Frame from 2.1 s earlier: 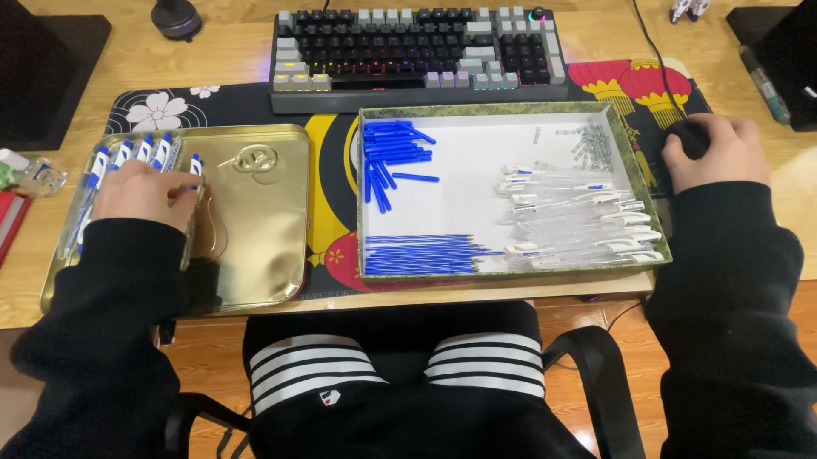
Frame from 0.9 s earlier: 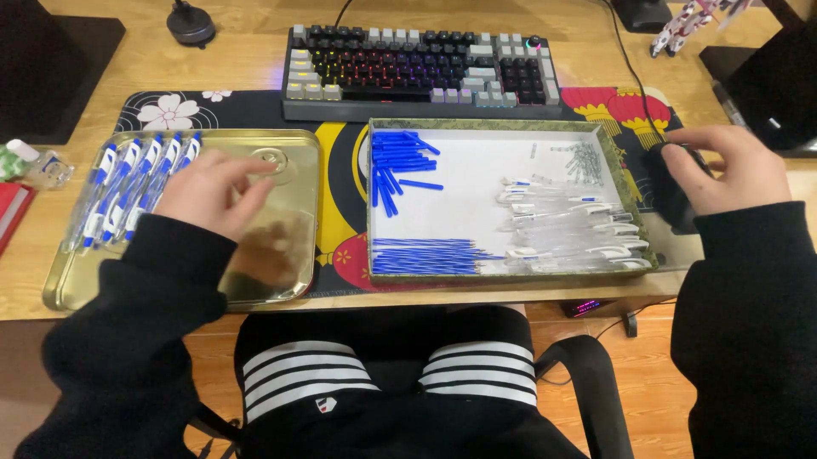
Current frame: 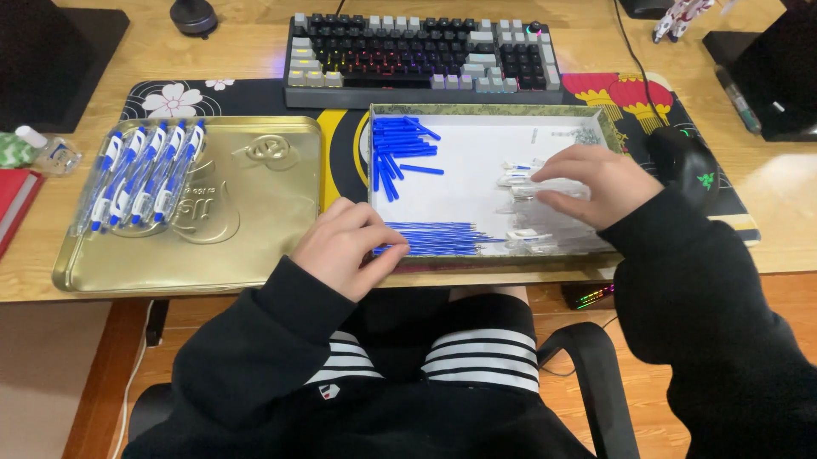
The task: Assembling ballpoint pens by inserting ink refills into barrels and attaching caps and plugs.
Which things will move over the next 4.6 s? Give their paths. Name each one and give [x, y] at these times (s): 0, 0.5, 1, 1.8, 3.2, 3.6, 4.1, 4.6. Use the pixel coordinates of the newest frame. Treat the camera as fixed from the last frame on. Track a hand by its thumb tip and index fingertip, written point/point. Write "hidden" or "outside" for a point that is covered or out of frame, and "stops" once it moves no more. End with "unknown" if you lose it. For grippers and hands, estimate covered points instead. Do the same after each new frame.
clear pen barrel with white clip: [543, 170] [543, 170] [543, 170] [554, 165] [551, 143] [604, 75] [447, 191] [421, 229]
left hand: [402, 250]/[399, 245] [392, 239]/[390, 233] [393, 238]/[392, 228] [396, 231]/[396, 229] [385, 239]/[388, 238] [386, 241]/[389, 239] [452, 197]/[434, 215] [436, 236]/[441, 193]
right hand: [539, 194]/[534, 179] [567, 188]/[564, 180] [571, 179]/[563, 169] [559, 169]/[558, 161] [564, 170]/[561, 143] [603, 106]/[600, 100] [465, 228]/[472, 225] [483, 160]/[478, 131]

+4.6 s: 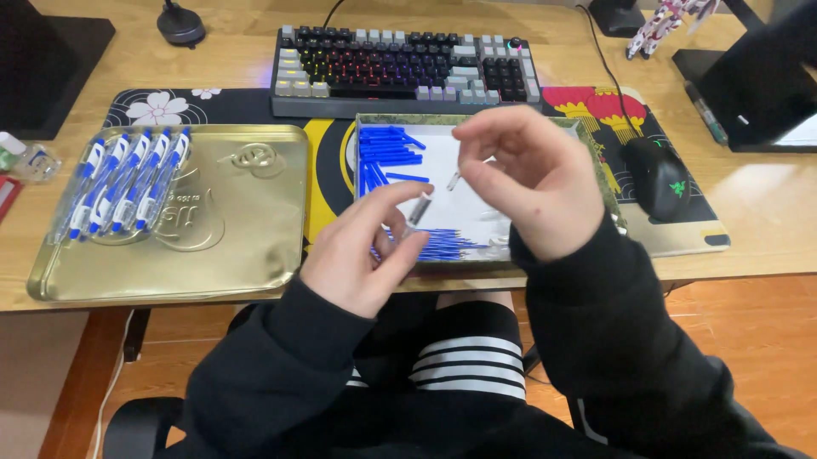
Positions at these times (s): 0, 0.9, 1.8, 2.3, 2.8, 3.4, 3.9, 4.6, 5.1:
clear pen barrel with white clip: [406, 229] [377, 231] [340, 229] [360, 238] [348, 239] [293, 238] [290, 243] [287, 244] [296, 242]
thin blue ink refill: hidden hidden [405, 227] [435, 175] [441, 170] hidden hidden hidden hidden
blue plastic pen plunger: hidden hidden hidden hidden hidden hidden hidden [376, 186] [397, 154]
left hand: [421, 238]/[426, 196] [399, 236]/[404, 203] [362, 228]/[362, 201] [389, 231]/[397, 217] [378, 226]/[384, 222] [330, 215]/[321, 195] [329, 219]/[329, 206] [323, 223]/[324, 215] [331, 223]/[328, 208]
right hand: [466, 163]/[460, 135] [414, 208]/[410, 182] [406, 230]/[407, 230] [432, 163]/[446, 114] [473, 139]/[482, 127] [403, 200]/[394, 150] [399, 199]/[391, 168] [373, 193]/[370, 180] [395, 156]/[371, 129]

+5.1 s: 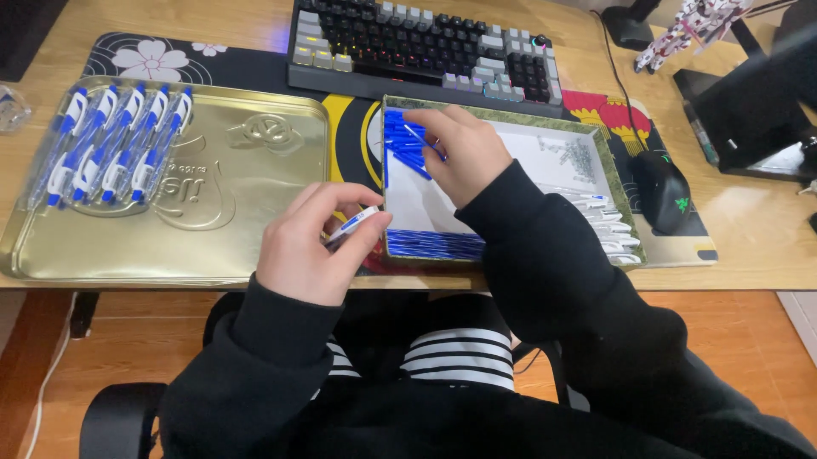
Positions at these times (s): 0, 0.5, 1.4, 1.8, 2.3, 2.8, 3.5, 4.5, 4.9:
clear pen barrel with white clip: [342, 233] [440, 231] [508, 262] [486, 224] [129, 179] [203, 117] [239, 168] [210, 149] [190, 151]
blue plastic pen plunger: [431, 144] [469, 202] [473, 221] [448, 171] [44, 84] [104, 41] hidden hidden hidden
left hand: [381, 215]/[381, 200] [428, 218]/[429, 206] [471, 227]/[465, 214] [438, 195]/[438, 173] [42, 99]/[56, 72] [151, 52]/[122, 55] [201, 185]/[204, 172] [204, 174]/[188, 178] [201, 173]/[172, 182]
right hand: [428, 146]/[408, 114] [464, 201]/[457, 190] [492, 228]/[468, 213] [524, 228]/[507, 165] [520, 237]/[489, 216] [519, 234]/[487, 232] [481, 265]/[451, 262] [487, 266]/[455, 261] [497, 257]/[468, 251]

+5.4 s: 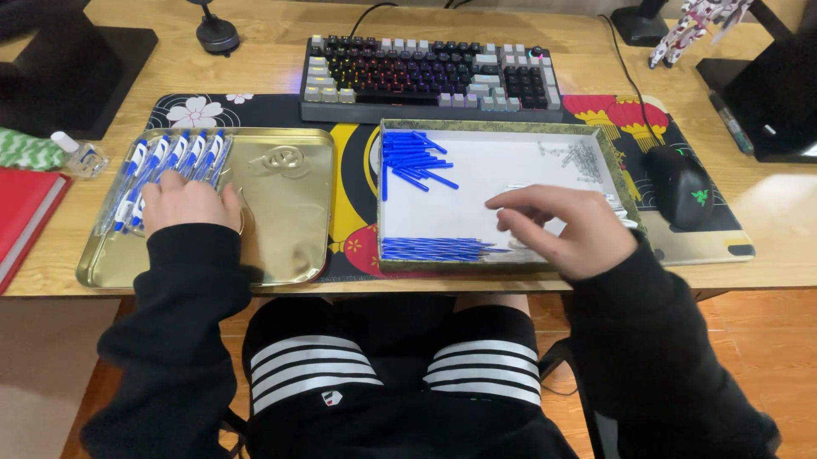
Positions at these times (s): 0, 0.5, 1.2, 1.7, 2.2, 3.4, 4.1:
clear pen barrel with white clip: hidden hidden hidden hidden hidden [547, 182] [455, 165]
left hand: [229, 183]/[201, 214] [286, 199]/[269, 192] [375, 220]/[374, 219] [383, 220]/[382, 221] [394, 224]/[392, 223] [393, 226]/[393, 223] [458, 195]/[453, 192]
right hand: [503, 220]/[487, 206] [520, 222]/[517, 209] [528, 213]/[527, 204] [523, 213]/[523, 206] [522, 182]/[523, 164] [529, 181]/[530, 179] [459, 180]/[461, 162]

